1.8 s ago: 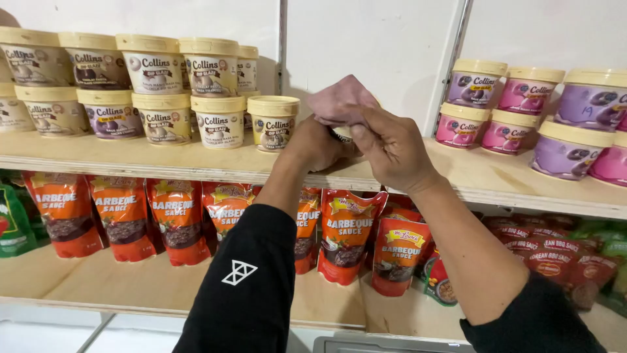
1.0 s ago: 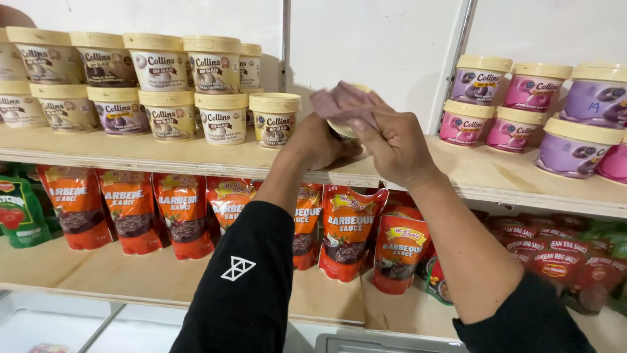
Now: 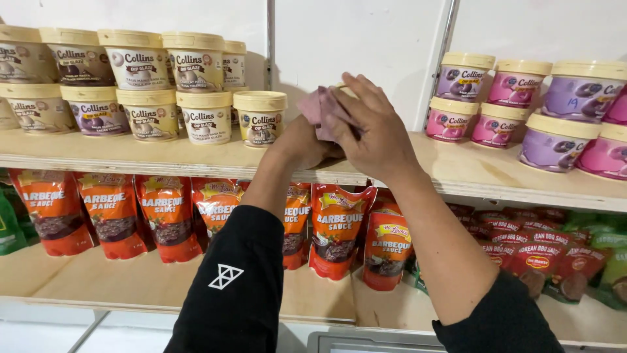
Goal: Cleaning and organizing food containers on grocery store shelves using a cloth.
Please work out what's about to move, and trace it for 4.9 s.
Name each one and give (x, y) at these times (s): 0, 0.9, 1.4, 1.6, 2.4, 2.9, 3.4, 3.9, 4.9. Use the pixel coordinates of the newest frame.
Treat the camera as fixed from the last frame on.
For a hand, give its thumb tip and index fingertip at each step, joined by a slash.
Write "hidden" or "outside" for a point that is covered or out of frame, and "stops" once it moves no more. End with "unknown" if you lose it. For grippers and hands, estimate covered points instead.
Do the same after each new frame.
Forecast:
mauve cleaning cloth: (322, 111) (337, 119) (353, 104) (362, 114) (348, 109) (340, 107) (369, 107) (378, 133) hidden
yellow Collins glaze tub with cream lid: (339, 116) (339, 117) (337, 121) (339, 117) (330, 120) (333, 120) (342, 124) (347, 128) (340, 120)
left hand: (348, 155)/(333, 128) (353, 158)/(334, 105) (345, 159)/(327, 99) (347, 159)/(325, 99) (351, 158)/(343, 96) (349, 160)/(338, 96) (362, 148)/(331, 115) (366, 150)/(350, 122) (348, 139)/(339, 120)
right hand: (328, 121)/(330, 92) (338, 129)/(334, 123) (355, 111)/(362, 111) (357, 111)/(359, 118) (331, 116)/(324, 102) (347, 97)/(344, 82) (382, 83)/(373, 92) (376, 90)/(348, 102) (355, 141)/(377, 95)

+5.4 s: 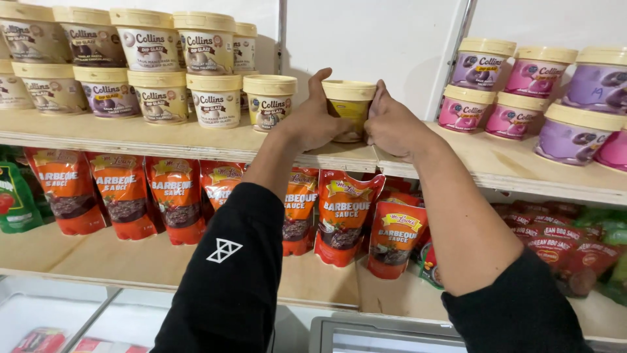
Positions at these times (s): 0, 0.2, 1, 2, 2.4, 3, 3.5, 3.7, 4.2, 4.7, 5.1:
mauve cleaning cloth: hidden hidden hidden hidden (373, 103) (373, 102) (373, 101) (373, 100) (384, 93) (381, 82) (381, 79)
yellow Collins glaze tub with cream lid: (348, 110) (343, 107) (343, 108) (347, 110) (343, 104) (346, 107) (347, 109) (344, 102) (353, 106) (352, 100) (347, 96)
left hand: (354, 131)/(322, 68) (355, 129)/(314, 67) (352, 125)/(318, 58) (361, 133)/(318, 72) (363, 121)/(306, 74) (356, 121)/(326, 77) (358, 127)/(321, 75) (366, 119)/(316, 62) (366, 107)/(338, 89) (356, 95)/(332, 72) (355, 86)/(317, 85)
right hand: (367, 130)/(383, 85) (358, 127)/(379, 80) (366, 126)/(382, 80) (368, 124)/(368, 84) (359, 118)/(352, 95) (365, 121)/(352, 90) (366, 126)/(375, 85) (361, 121)/(361, 84) (374, 114)/(394, 73) (373, 108)/(388, 65) (374, 105)/(360, 85)

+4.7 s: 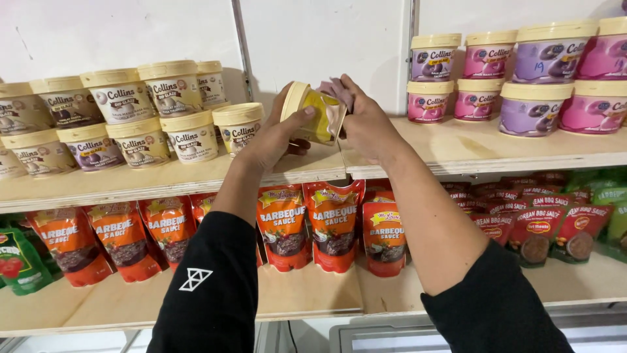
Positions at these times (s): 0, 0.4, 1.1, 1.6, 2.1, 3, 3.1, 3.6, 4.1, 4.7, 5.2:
mauve cleaning cloth: (337, 93) (336, 90) (329, 82) (340, 92) (343, 91) (321, 105) (325, 93) (323, 108) (310, 108) (320, 136) (330, 151)
yellow Collins glaze tub with cream lid: (313, 114) (307, 111) (303, 114) (305, 115) (305, 111) (293, 109) (292, 112) (289, 108) (290, 107) (293, 96) (339, 99)
left hand: (313, 110)/(292, 91) (309, 102)/(281, 105) (287, 92)/(309, 119) (285, 91)/(307, 119) (280, 90)/(304, 119) (270, 86)/(300, 115) (274, 85)/(299, 118) (272, 84)/(298, 118) (269, 82)/(297, 120) (299, 98)/(258, 70) (334, 154)/(328, 128)
right hand: (333, 119)/(342, 75) (335, 115)/(319, 99) (330, 97)/(326, 88) (335, 93)/(335, 90) (342, 86)/(339, 84) (322, 98)/(321, 85) (315, 106)/(316, 85) (300, 117)/(302, 66) (305, 113)/(304, 65) (315, 120)/(342, 40) (319, 106)/(361, 73)

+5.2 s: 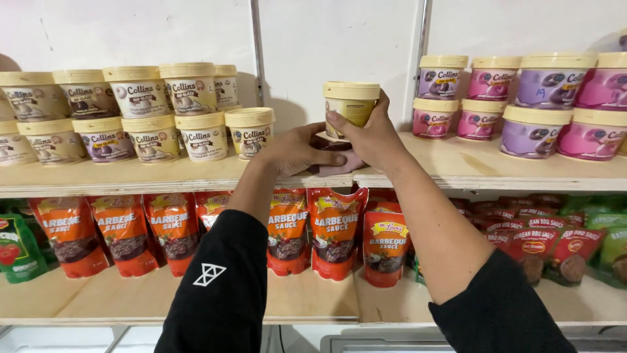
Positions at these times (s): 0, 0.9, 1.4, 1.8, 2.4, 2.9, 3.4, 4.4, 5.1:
mauve cleaning cloth: (338, 160) (311, 140) (310, 142) (314, 141) (316, 142) (319, 143) (319, 145) (325, 144) (318, 140)
yellow Collins glaze tub with cream lid: (350, 110) (387, 126) (399, 128) (434, 127) (453, 128) (457, 128) (464, 129) (466, 128) (457, 125)
left hand: (344, 162)/(336, 137) (309, 131)/(316, 138) (310, 129)/(315, 137) (314, 130)/(319, 139) (315, 138)/(320, 143) (315, 139)/(319, 143) (315, 138)/(314, 141) (321, 143)/(323, 139) (319, 128)/(324, 129)
right hand: (331, 116)/(372, 87) (393, 115)/(407, 84) (387, 130)/(411, 93) (420, 133)/(452, 107) (450, 132)/(470, 104) (443, 148)/(470, 114) (446, 148)/(469, 112) (447, 147)/(468, 116) (452, 117)/(542, 70)

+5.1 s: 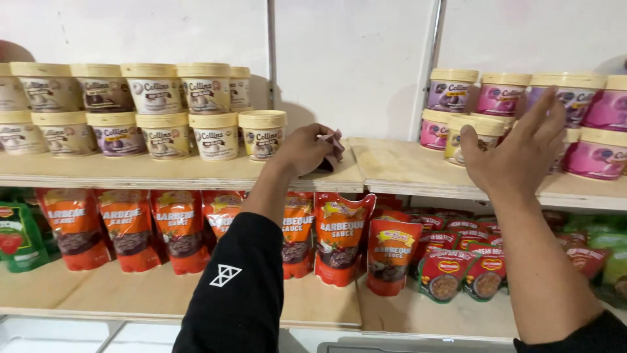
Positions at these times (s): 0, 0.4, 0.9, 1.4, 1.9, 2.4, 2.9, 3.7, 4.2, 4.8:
mauve cleaning cloth: (330, 150) (340, 139) (334, 139) (358, 130) (352, 106) (347, 103) (343, 111) (339, 115) (317, 142) (328, 129)
yellow Collins glaze tub with cream lid: (263, 134) (263, 134) (263, 134) (322, 126) (328, 127) (331, 127) (329, 128) (328, 128) (324, 133) (330, 130)
left hand: (333, 138)/(337, 140) (338, 131)/(332, 119) (295, 121)/(260, 91) (332, 154)/(312, 96) (343, 156)/(318, 105) (342, 156)/(324, 103) (346, 160)/(328, 108) (342, 146)/(321, 108) (333, 126)/(329, 115) (333, 154)/(310, 120)
right hand: (465, 136)/(557, 95) (334, 157)/(331, 111) (354, 130)/(356, 136) (374, 115)/(377, 114) (344, 117)/(334, 110) (356, 122)/(350, 97) (340, 124)/(327, 97) (329, 132)/(329, 87) (321, 130)/(325, 86) (327, 143)/(320, 112)

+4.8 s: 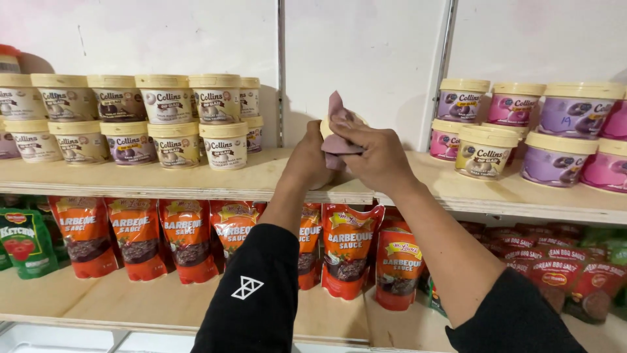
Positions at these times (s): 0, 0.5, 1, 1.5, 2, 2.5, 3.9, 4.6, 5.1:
mauve cleaning cloth: (338, 137) (350, 139) (355, 127) (343, 126) (368, 128) (357, 133) (362, 127) (354, 135) (359, 128)
yellow Collins glaze tub with cream lid: (339, 137) (337, 140) (334, 135) (330, 142) (335, 147) (328, 138) (335, 140) (332, 144) (329, 145)
left hand: (342, 161)/(319, 127) (355, 163)/(330, 136) (349, 159)/(325, 141) (353, 166)/(323, 138) (354, 157)/(315, 131) (350, 144)/(303, 132) (341, 161)/(306, 109) (340, 155)/(320, 123) (342, 157)/(317, 131)
right hand: (338, 150)/(331, 120) (355, 140)/(346, 113) (344, 138)/(349, 107) (346, 138)/(339, 104) (366, 123)/(371, 117) (355, 129)/(352, 122) (357, 128)/(357, 114) (343, 134)/(344, 132) (349, 125)/(355, 117)

